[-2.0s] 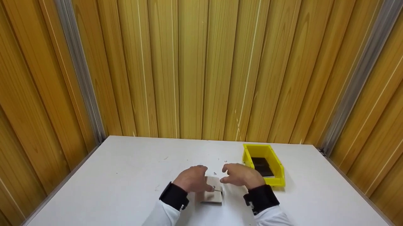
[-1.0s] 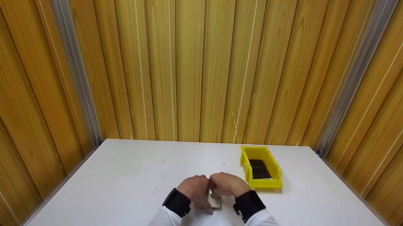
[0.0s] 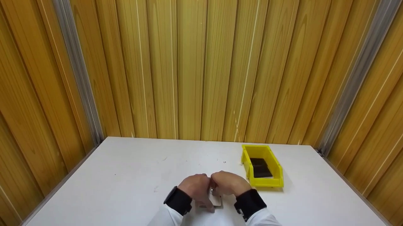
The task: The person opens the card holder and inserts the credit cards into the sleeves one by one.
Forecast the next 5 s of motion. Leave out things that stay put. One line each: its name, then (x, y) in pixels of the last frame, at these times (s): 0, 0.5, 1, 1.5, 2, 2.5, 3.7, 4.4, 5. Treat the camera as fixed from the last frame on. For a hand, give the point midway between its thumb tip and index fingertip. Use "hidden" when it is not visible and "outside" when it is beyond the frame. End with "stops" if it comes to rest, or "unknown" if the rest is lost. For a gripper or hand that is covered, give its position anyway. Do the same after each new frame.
beige card holder with clear sleeves: (213, 197) (213, 197) (212, 195) (212, 195) (214, 197) hidden (201, 193) stops
left hand: (214, 203) (212, 203) (213, 203) (213, 202) (222, 191) (217, 192) (190, 184) (189, 191) (193, 192)
right hand: (218, 192) (220, 192) (228, 196) (231, 199) (231, 198) (232, 198) (230, 198) stops

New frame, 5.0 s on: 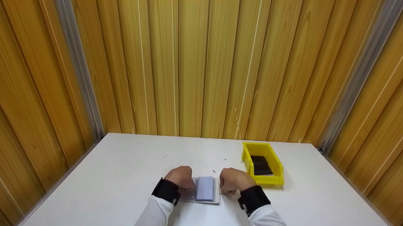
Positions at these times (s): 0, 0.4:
left hand: (193, 189) (198, 180)
right hand: (229, 194) (223, 184)

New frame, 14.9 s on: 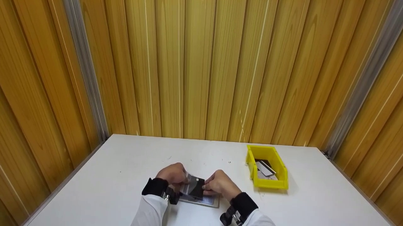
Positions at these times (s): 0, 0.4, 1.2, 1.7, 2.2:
black credit card: (196, 187) (193, 185) (192, 185) (190, 185) (188, 187)
right hand: (207, 189) (205, 188) (203, 182) (202, 178) (214, 168)

